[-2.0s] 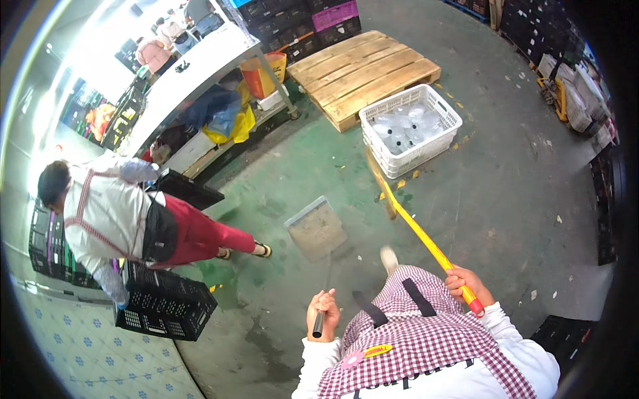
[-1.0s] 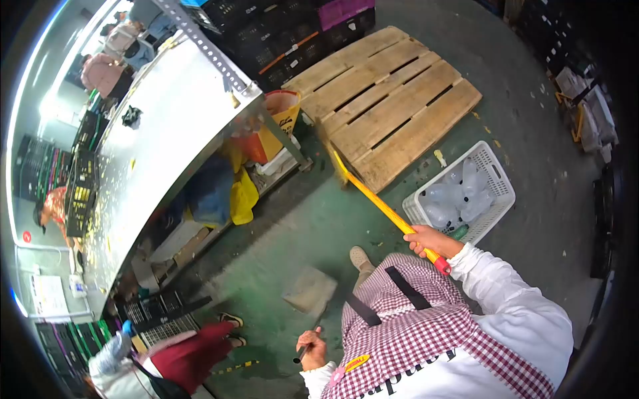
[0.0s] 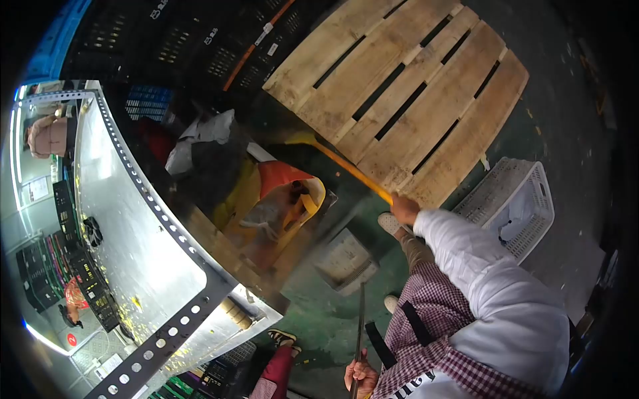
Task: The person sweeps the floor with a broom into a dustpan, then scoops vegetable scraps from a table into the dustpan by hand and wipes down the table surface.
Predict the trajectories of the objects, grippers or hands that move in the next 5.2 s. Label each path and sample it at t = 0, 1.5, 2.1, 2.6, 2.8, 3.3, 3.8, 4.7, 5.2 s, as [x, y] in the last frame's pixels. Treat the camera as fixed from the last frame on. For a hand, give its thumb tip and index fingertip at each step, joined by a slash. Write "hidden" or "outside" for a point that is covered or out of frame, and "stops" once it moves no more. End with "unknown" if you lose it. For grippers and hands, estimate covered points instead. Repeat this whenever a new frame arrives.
yellow-handled broom: [330, 155] [323, 155] [381, 259] [382, 277] [391, 297] [386, 313] [347, 298] [382, 309] [337, 350]
gray long-handled dustpan: [346, 264] [355, 248] [348, 291] [349, 308] [352, 313] [356, 316] [351, 322] [350, 328] [338, 349]
left hand: [353, 363]/[353, 373] [362, 351]/[372, 339] [344, 343]/[345, 347] [353, 345]/[353, 348] [354, 346]/[355, 349] [362, 339]/[362, 343] [369, 354]/[371, 354] [368, 362]/[369, 366] [367, 371]/[369, 371]
right hand: [390, 208]/[393, 198] [364, 189]/[373, 202] [431, 317]/[434, 324] [416, 322]/[421, 324] [441, 355]/[444, 356] [420, 345]/[418, 328] [400, 320]/[391, 306] [423, 347]/[424, 329] [391, 368]/[377, 358]

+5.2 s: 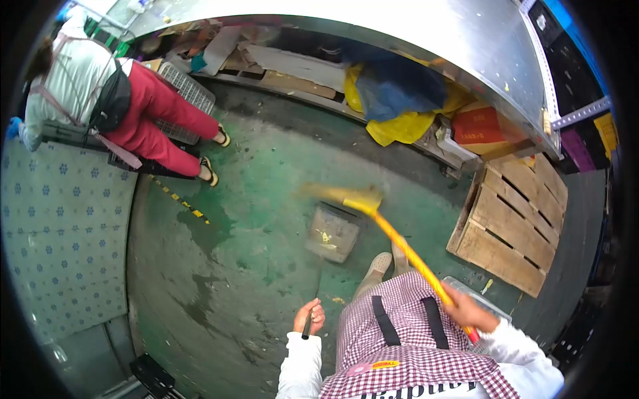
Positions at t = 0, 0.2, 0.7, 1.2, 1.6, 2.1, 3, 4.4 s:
yellow-handled broom: [388, 229] [383, 178] [292, 122] [305, 149] [261, 174] [320, 184] [284, 235] [414, 245]
gray long-handled dustpan: [332, 236] [314, 230] [285, 211] [286, 208] [285, 217] [291, 256] [284, 284] [278, 293]
left hand: [315, 301]/[317, 303] [311, 300]/[315, 300] [298, 285]/[305, 278] [303, 270]/[308, 263] [305, 276]/[310, 271] [307, 309]/[308, 310] [311, 335]/[312, 340] [292, 342]/[303, 333]
right hand: [443, 304]/[444, 279] [404, 233]/[407, 213] [325, 153]/[322, 140] [348, 174]/[343, 161] [315, 186]/[305, 175] [394, 190]/[380, 177] [345, 264]/[339, 240] [440, 275]/[440, 274]

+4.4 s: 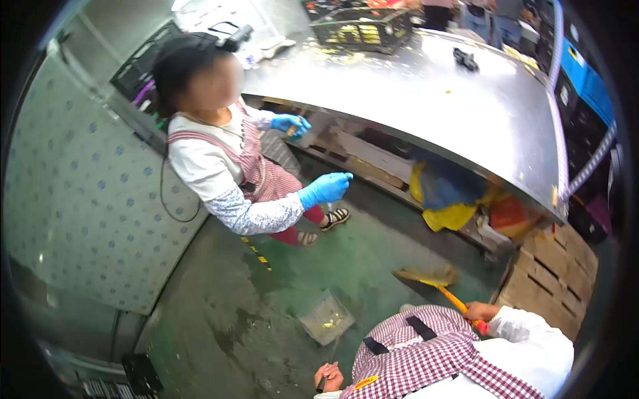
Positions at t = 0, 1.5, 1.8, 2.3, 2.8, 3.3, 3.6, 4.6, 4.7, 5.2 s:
yellow-handled broom: [444, 291] outside [511, 376] [448, 392] [445, 379] [394, 395] [431, 382] [367, 388] [355, 393] outside
gray long-handled dustpan: [327, 321] [428, 365] [426, 355] [406, 350] [378, 352] [364, 344] [368, 344] [374, 357] [387, 356] [371, 353]
left hand: [325, 364]/[337, 361] [364, 372]/[369, 377] [357, 374]/[364, 379] [346, 361]/[348, 365] [315, 360]/[311, 360] [310, 355]/[305, 353] [310, 352]/[307, 351] [329, 348]/[327, 347] [329, 348]/[327, 347] [314, 345]/[312, 344]
right hand: [462, 317]/[463, 317] outside [495, 378]/[491, 378] outside [437, 359]/[435, 360] outside outside outside outside outside

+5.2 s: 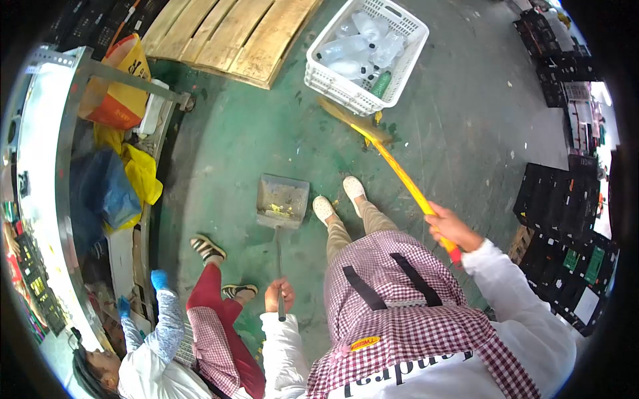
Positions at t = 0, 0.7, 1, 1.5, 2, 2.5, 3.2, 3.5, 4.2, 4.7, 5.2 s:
yellow-handled broom: [389, 160] [423, 200] [457, 184] [386, 276] [346, 243] [318, 298] [357, 279] [344, 278] [355, 324] [331, 274] [333, 317]
gray long-handled dustpan: [282, 204] [302, 225] [325, 248] [332, 277] [318, 283] [319, 317] [345, 312] [348, 303] [362, 318] [406, 354] [464, 396]
left hand: [281, 278]/[280, 283] [299, 301]/[302, 301] [327, 328]/[330, 322] [341, 320]/[342, 324] [341, 323]/[343, 321] [357, 342]/[357, 341] [380, 331]/[380, 329] [379, 318]/[381, 322] [401, 316]/[400, 313] [441, 322]/[441, 322] [477, 372]/[472, 374]
right hand: [426, 221]/[425, 205] [463, 259]/[463, 241] [467, 211]/[466, 208] [439, 301]/[432, 285] [381, 270]/[377, 251] [370, 307]/[360, 292] [405, 276]/[393, 269] [388, 282]/[379, 270] [406, 313]/[393, 305] [334, 268]/[335, 268] [337, 311]/[337, 312]

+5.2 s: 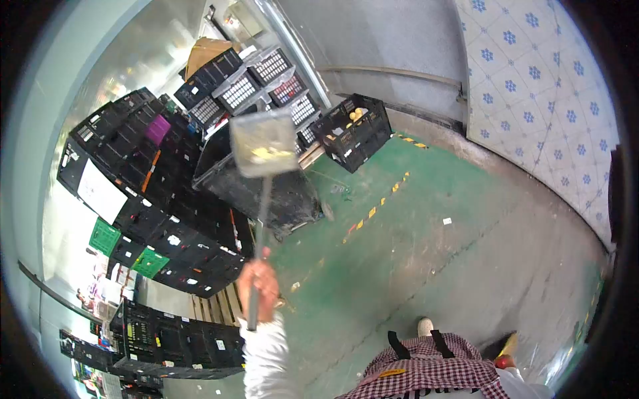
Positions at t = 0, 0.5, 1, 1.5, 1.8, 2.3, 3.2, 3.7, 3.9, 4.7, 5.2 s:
yellow-handled broom: [507, 347] [477, 302] [448, 311] [439, 342] outside outside hidden hidden hidden hidden hidden
gray long-handled dustpan: [265, 148] [206, 103] [198, 124] [346, 301] [456, 395] hidden hidden hidden hidden hidden hidden
left hand: [254, 266]/[266, 254] [237, 184]/[233, 177] [237, 209]/[222, 200] [395, 235]/[399, 231] [465, 258]/[464, 260] [516, 391]/outside unknown
right hand: [501, 354]/[502, 358] [479, 333]/[478, 335] [444, 343]/[442, 344] [403, 357]/[404, 355] outside outside unknown

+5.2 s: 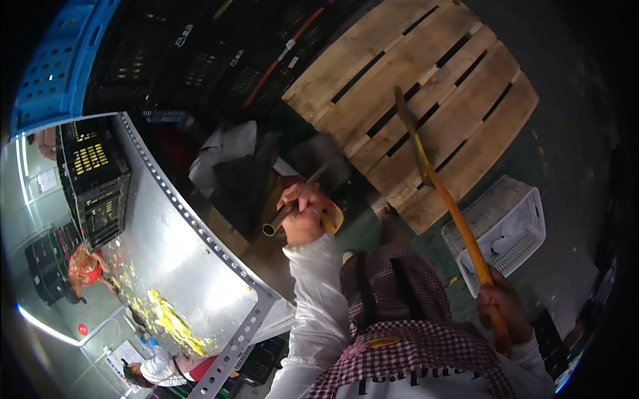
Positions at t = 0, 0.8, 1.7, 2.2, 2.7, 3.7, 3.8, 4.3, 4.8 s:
yellow-handled broom: [445, 198] [414, 184] [284, 174] [250, 169] [168, 120] hidden hidden hidden hidden
gray long-handled dustpan: [319, 165] [286, 161] [230, 192] hidden hidden hidden hidden hidden hidden
left hand: [286, 190]/[286, 194] [243, 183]/[245, 186] [345, 213]/[344, 204] [338, 313]/[337, 296] [323, 327]/[326, 321] [306, 364]/[302, 356] [306, 366]/[302, 360] [281, 369]/[278, 362] [227, 373]/[226, 369]
right hand: [485, 290]/[482, 265] [478, 294]/[473, 261] [339, 207]/[340, 209] [280, 182]/[287, 187] [162, 116]/[171, 131] [420, 272]/[424, 275] [405, 300]/[411, 301] [212, 355]/[214, 351] [154, 303]/[150, 290]

